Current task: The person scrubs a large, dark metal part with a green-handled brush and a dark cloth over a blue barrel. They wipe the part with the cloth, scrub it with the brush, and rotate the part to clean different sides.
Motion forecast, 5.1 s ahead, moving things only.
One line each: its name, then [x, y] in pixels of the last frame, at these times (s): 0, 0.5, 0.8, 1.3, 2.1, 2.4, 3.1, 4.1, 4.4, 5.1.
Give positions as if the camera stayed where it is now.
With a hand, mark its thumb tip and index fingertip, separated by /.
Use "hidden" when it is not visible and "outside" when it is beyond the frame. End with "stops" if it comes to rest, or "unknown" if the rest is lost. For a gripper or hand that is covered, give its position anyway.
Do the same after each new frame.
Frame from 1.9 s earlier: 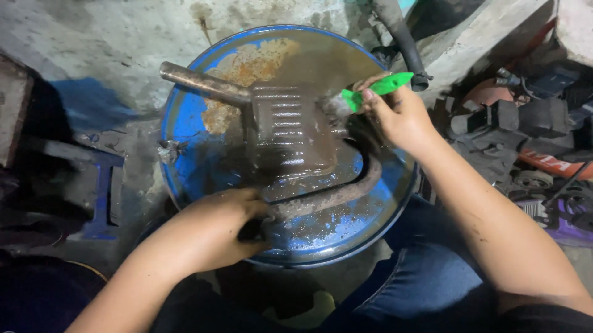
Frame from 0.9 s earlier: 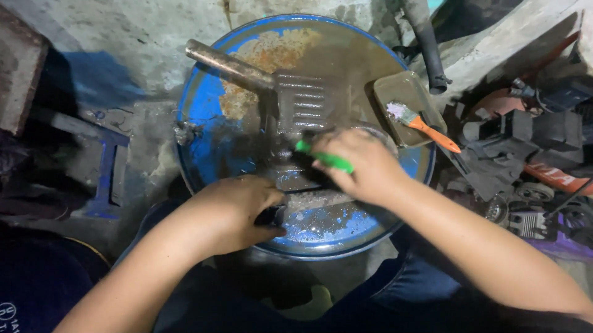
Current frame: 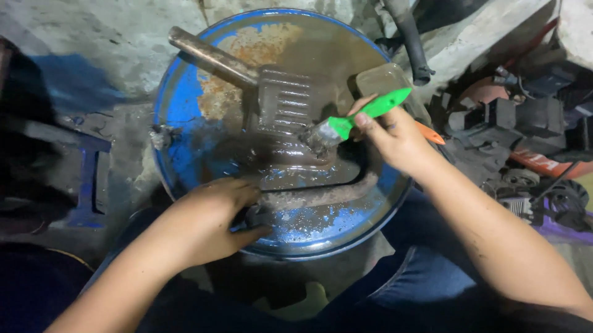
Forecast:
green-handled brush: [357, 117] [384, 109] [403, 104] [404, 115] [393, 122] [403, 113] [424, 111] [382, 138] [406, 113] [396, 102]
left hand: [265, 231]/[261, 202] [265, 234]/[260, 215] [264, 234]/[260, 217] [260, 235]/[261, 208] [264, 225]/[264, 206] [263, 226]/[262, 208] [247, 227]/[241, 219] [245, 224]/[244, 222] [243, 222]/[242, 221] [240, 225]/[244, 216]
right hand: [358, 119]/[350, 114] [383, 105]/[381, 105] [403, 102]/[406, 106] [402, 114]/[403, 114] [386, 125]/[391, 124] [397, 111]/[398, 108] [428, 103]/[420, 110] [375, 142]/[386, 148] [402, 107]/[402, 119] [396, 99]/[391, 108]

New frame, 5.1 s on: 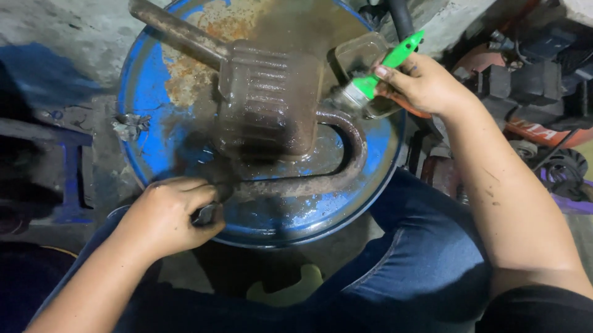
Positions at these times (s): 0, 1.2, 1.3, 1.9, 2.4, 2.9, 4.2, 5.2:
rusty metal muffler with curved pipe: [271, 102] [271, 102] [271, 102] [267, 99] [266, 99] [261, 98] [257, 99] [256, 99]
green-handled brush: [378, 74] [387, 94] [389, 88] [393, 48] [389, 70] [399, 93] [416, 106] [413, 119]
left hand: [216, 214]/[219, 205] [212, 213]/[214, 206] [216, 216]/[220, 202] [218, 213]/[214, 208] [218, 212]/[212, 210] [227, 213]/[219, 206] [219, 194]/[219, 191] [226, 201]/[211, 194]
right hand: [377, 70]/[373, 82] [383, 91]/[381, 105] [386, 86]/[379, 94] [392, 53]/[391, 46] [391, 63]/[383, 66] [394, 95]/[391, 90] [416, 105]/[411, 104] [409, 117]/[409, 112]

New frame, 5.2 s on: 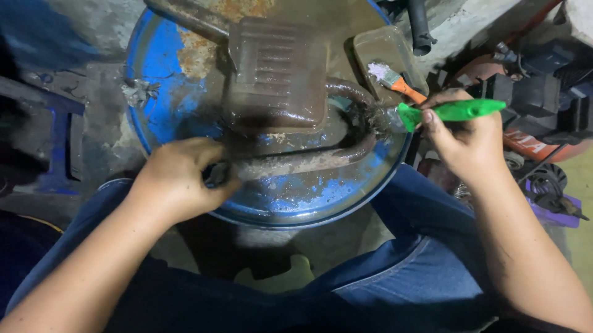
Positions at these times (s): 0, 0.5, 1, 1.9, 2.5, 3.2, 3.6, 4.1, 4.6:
green-handled brush: [431, 114] [417, 141] [431, 153] [432, 156] [417, 137] [367, 115] [375, 103] [431, 34] [436, 38]
left hand: [236, 179]/[221, 170] [234, 172]/[233, 162] [224, 170]/[218, 173] [224, 173]/[220, 172] [230, 172]/[227, 173] [240, 182]/[228, 176] [241, 183]/[226, 178] [236, 183]/[232, 175] [226, 180]/[219, 182]
right hand: [428, 111]/[427, 106] [418, 151]/[411, 139] [420, 171]/[410, 157] [417, 171]/[404, 156] [394, 144]/[397, 135] [351, 113]/[353, 117] [363, 87]/[356, 98] [427, 16]/[420, 34] [429, 31]/[422, 37]

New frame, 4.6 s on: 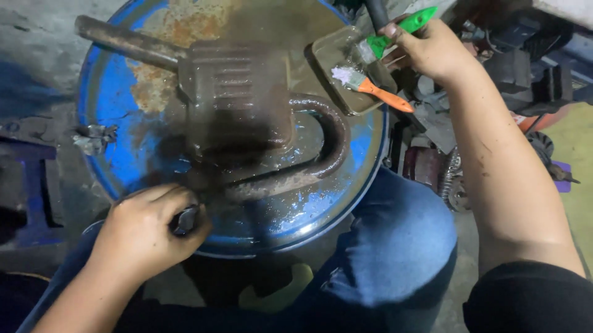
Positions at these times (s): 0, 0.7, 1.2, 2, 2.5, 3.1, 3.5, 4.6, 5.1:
green-handled brush: [391, 37] [357, 61] [341, 84] stops
left hand: [199, 216]/[191, 220] [195, 207]/[187, 215] [194, 209]/[190, 206] [199, 211]/[179, 223] [198, 214]/[182, 223] [211, 216]/[194, 215] stops
right hand: [386, 27]/[382, 33] [364, 74]/[358, 47] [353, 98]/[349, 68] [433, 218]/[432, 206] [400, 182]/[388, 177] [333, 146]/[333, 147] [324, 147]/[321, 144] [324, 138]/[320, 118] [346, 102]/[350, 97]

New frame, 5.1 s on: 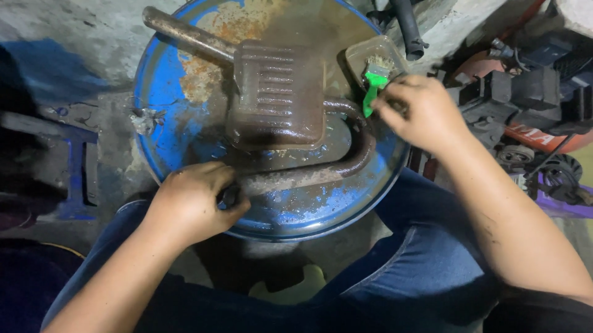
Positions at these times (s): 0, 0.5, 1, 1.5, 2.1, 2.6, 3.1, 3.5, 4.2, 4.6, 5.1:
rusty metal muffler with curved pipe: [278, 97] [278, 97] [278, 97] [272, 94] [270, 95] [272, 90] [265, 69] [263, 58] stops
green-handled brush: [374, 86] [374, 88] [389, 66] [336, 137] [374, 129] [363, 153] [361, 135] [355, 120] [353, 132] [367, 130] [373, 153]
left hand: [246, 195]/[231, 193] [246, 198]/[232, 190] [245, 198]/[233, 193] [252, 196]/[238, 187] [257, 190]/[247, 180] [256, 184]/[236, 177] [241, 158]/[222, 147] [238, 145]/[221, 136] [240, 143]/[221, 137] [237, 142]/[224, 135] [225, 133]/[211, 137]
right hand: [375, 105]/[379, 100] [377, 123]/[371, 96] [398, 77]/[393, 63] [340, 134]/[334, 138] [376, 127]/[373, 130] [369, 167]/[365, 160] [353, 142]/[351, 135] [345, 127]/[347, 123] [349, 132]/[344, 126] [357, 134]/[358, 127] [353, 158]/[354, 153]

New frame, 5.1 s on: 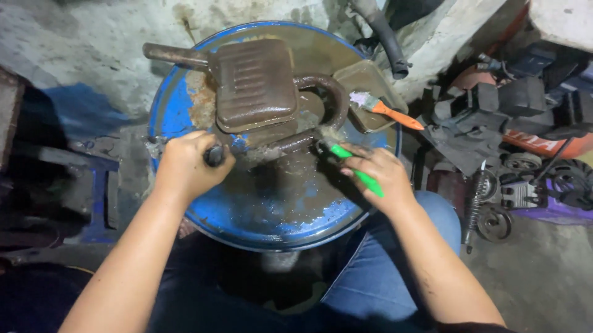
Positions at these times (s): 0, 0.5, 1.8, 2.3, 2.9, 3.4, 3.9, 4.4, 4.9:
rusty metal muffler with curved pipe: [256, 88] [255, 88] [255, 86] [256, 87] [254, 87] [252, 86] [250, 85] [236, 86] [226, 87]
green-handled brush: [350, 163] [343, 159] [305, 172] [311, 167] [322, 162] [314, 165] [314, 162] [283, 178] [295, 168]
left hand: [226, 154]/[213, 158] [226, 155]/[213, 158] [236, 159]/[218, 164] [234, 158]/[219, 163] [235, 159]/[219, 162] [235, 157]/[221, 162] [240, 161]/[228, 159] [241, 157]/[231, 163] [240, 157]/[233, 157]
right hand: [339, 170]/[340, 165] [332, 166]/[336, 162] [294, 179]/[296, 173] [301, 172]/[305, 168] [315, 167]/[315, 165] [303, 170]/[304, 165] [307, 169]/[306, 165] [276, 184]/[275, 178] [291, 166]/[293, 163]

